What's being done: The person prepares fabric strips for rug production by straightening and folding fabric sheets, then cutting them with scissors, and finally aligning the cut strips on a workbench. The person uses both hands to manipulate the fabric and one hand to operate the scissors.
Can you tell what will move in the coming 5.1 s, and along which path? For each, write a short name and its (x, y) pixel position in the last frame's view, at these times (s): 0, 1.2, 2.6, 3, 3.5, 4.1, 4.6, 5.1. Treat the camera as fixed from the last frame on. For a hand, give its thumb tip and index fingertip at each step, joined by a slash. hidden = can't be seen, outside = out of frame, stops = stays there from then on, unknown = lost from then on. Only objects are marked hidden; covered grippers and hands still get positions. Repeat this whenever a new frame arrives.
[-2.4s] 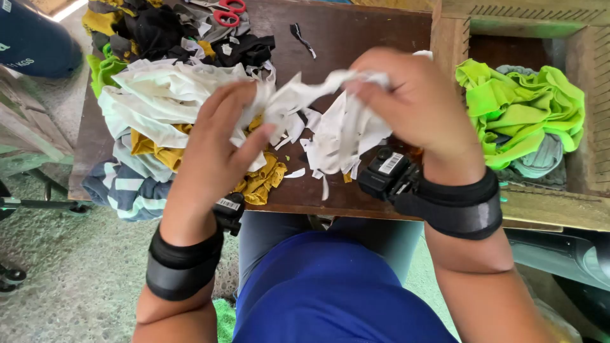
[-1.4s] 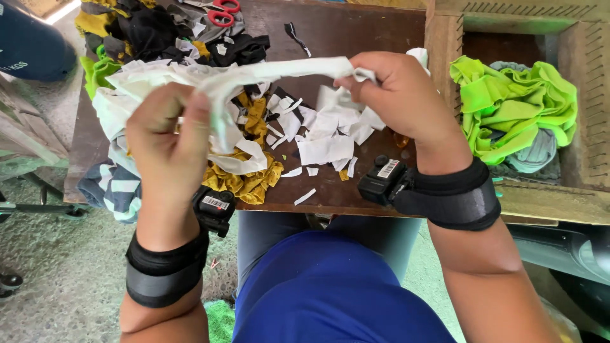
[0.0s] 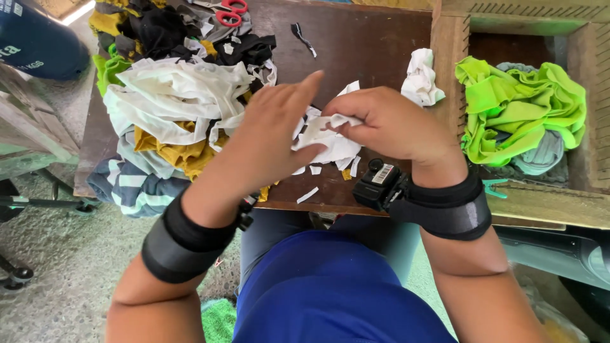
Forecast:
white fabric strip: (338, 122) (342, 120) (347, 130) (340, 128) (341, 133) (347, 134) (327, 114) (318, 113)
left hand: (323, 146)/(317, 70) (318, 132)/(316, 128) (336, 146)/(339, 129) (336, 143)/(340, 113) (331, 143)/(337, 127) (328, 154)/(335, 144) (321, 120)/(317, 110) (316, 114)/(314, 99)
right hand: (337, 131)/(325, 121) (341, 127)/(337, 116) (350, 131)/(342, 121) (355, 135)/(342, 131) (346, 150)/(346, 121) (349, 115)/(347, 121) (329, 134)/(338, 109) (325, 137)/(326, 125)

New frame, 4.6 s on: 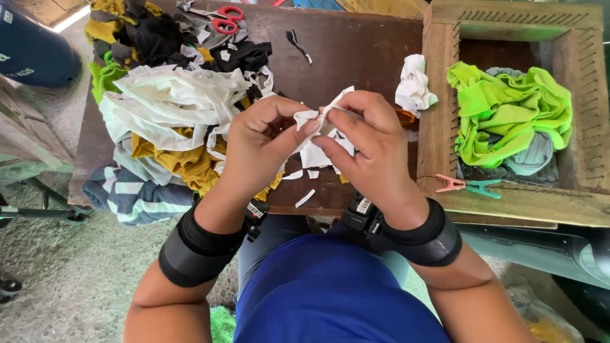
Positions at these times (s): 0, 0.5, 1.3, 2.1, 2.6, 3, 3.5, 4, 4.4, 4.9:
white fabric strip: (316, 120) (308, 119) (332, 124) (340, 139) (331, 126) (336, 133) (346, 142) (342, 135) (319, 134) (303, 142)
left hand: (311, 126)/(307, 116) (306, 120)/(304, 106) (331, 155)/(345, 149) (336, 153)/(340, 127) (326, 140)/(326, 130) (326, 142)/(331, 125) (330, 143)/(335, 129) (331, 145)/(328, 136) (301, 120)/(301, 117) (276, 149)/(255, 153)
right hand: (319, 140)/(327, 115) (316, 142)/(316, 131) (342, 141)/(331, 131) (338, 146)/(337, 139) (332, 136)/(341, 132) (338, 139)/(340, 136) (348, 142)/(348, 138) (346, 145)/(346, 143) (336, 151)/(342, 156) (331, 143)/(343, 132)

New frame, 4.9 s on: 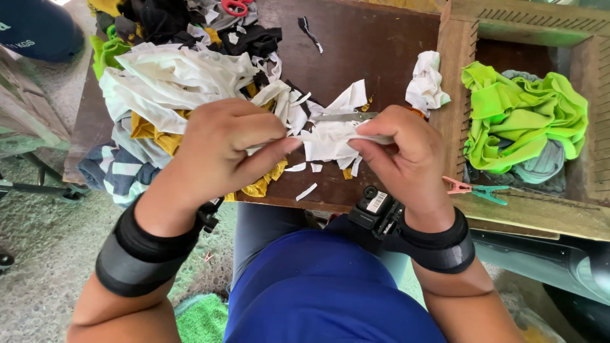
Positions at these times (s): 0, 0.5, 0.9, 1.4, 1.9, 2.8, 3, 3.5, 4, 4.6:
white fabric strip: (322, 137) (310, 129) (308, 118) (330, 128) (249, 57) (241, 70) (269, 76) (313, 112) (336, 149) (343, 146)
orange-handled scissors: (362, 116) (362, 116) (362, 116) (362, 116) (362, 116) (354, 108) (355, 106) (364, 107) (365, 122) (409, 108)
left hand: (294, 142)/(272, 144) (252, 130)/(230, 139) (240, 116)/(223, 124) (324, 141)/(316, 127) (200, 56)/(208, 65) (231, 84)/(240, 76) (262, 93)/(268, 86) (302, 105)/(304, 109) (335, 140)/(317, 156) (345, 153)/(327, 168)
right hand: (350, 140)/(365, 131) (371, 132)/(386, 131) (377, 126)/(391, 126) (344, 126)/(349, 119) (392, 102)/(395, 102) (398, 119)/(391, 98) (395, 124)/(389, 101) (381, 116)/(386, 107) (359, 147)/(359, 100) (355, 147)/(367, 102)

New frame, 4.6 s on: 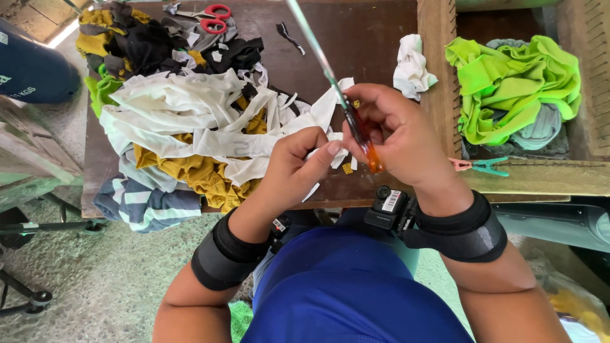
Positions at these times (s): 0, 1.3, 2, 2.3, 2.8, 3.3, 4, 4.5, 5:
white fabric strip: (332, 141) (345, 139) (262, 92) (240, 76) (275, 91) (287, 94) (342, 75) (333, 108) (330, 110)
orange-handled scissors: (341, 97) (368, 86) (316, 124) (300, 123) (308, 120) (299, 126) (302, 126) (339, 123) (348, 125)
left hand: (335, 148)/(322, 165) (333, 148)/(337, 145) (247, 84)/(269, 98) (228, 88)/(248, 88) (267, 99)/(277, 100) (279, 90)/(279, 115) (339, 63)/(330, 98) (332, 99)/(323, 121) (331, 107)/(318, 120)
right hand: (343, 141)/(346, 96) (358, 129)/(379, 80) (341, 181)/(338, 117) (332, 186)/(328, 121) (339, 184)/(333, 123) (350, 186)/(338, 135) (394, 178)/(373, 125) (395, 198)/(376, 139) (402, 200)/(373, 145)

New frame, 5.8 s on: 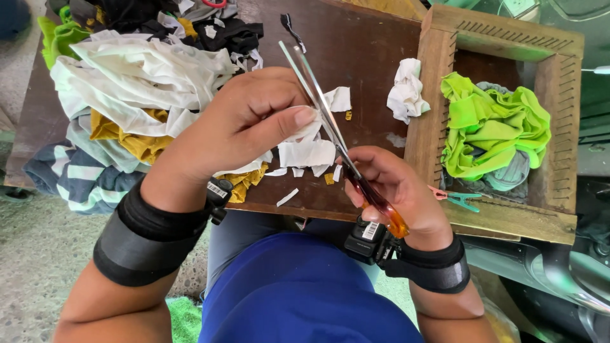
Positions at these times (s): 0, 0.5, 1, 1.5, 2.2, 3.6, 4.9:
white fabric strip: (311, 124) (324, 141) (347, 165) (341, 174) (252, 118) (264, 155) (235, 118)
orange-handled scissors: (341, 151) (391, 119) (417, 112) (445, 112) (346, 151) (316, 182) (338, 97)
left hand: (311, 118)/(291, 126) (324, 148)/(311, 146) (342, 169)/(318, 169) (336, 174)/(344, 169) (253, 124)/(261, 99) (266, 172)/(287, 149) (254, 105)/(245, 94)
right hand: (360, 220)/(343, 158) (354, 174)/(371, 126) (353, 168)/(381, 125) (368, 159)/(402, 123) (352, 204)/(352, 154) (341, 239)/(317, 182) (338, 122)/(345, 91)

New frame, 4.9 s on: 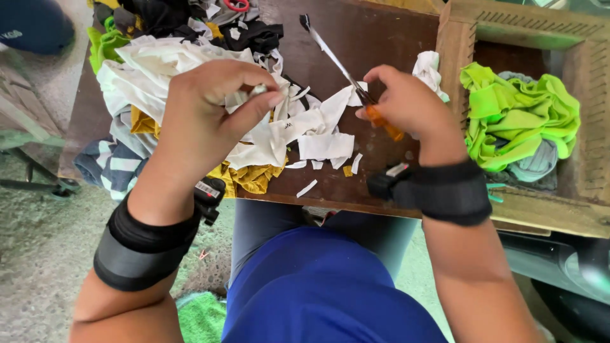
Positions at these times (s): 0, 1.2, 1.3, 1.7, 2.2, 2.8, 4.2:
white fabric strip: (262, 110) (286, 127) (288, 127) (291, 93) (284, 40) (320, 99) (306, 140)
orange-handled scissors: (359, 91) (359, 107) (358, 114) (361, 75) stops
left hand: (280, 97)/(271, 86) (263, 131)/(285, 142) (269, 145)/(299, 141) (232, 145)/(275, 96) outside/(3, 85) (207, 106)/(195, 70) (292, 156)/(301, 133)
right hand: (360, 115)/(366, 85) (371, 133)/(353, 125) (370, 131)/(348, 111) (307, 147)/(309, 130) (374, 71)/(369, 49) (396, 86)/(389, 73) (315, 142)/(314, 125)

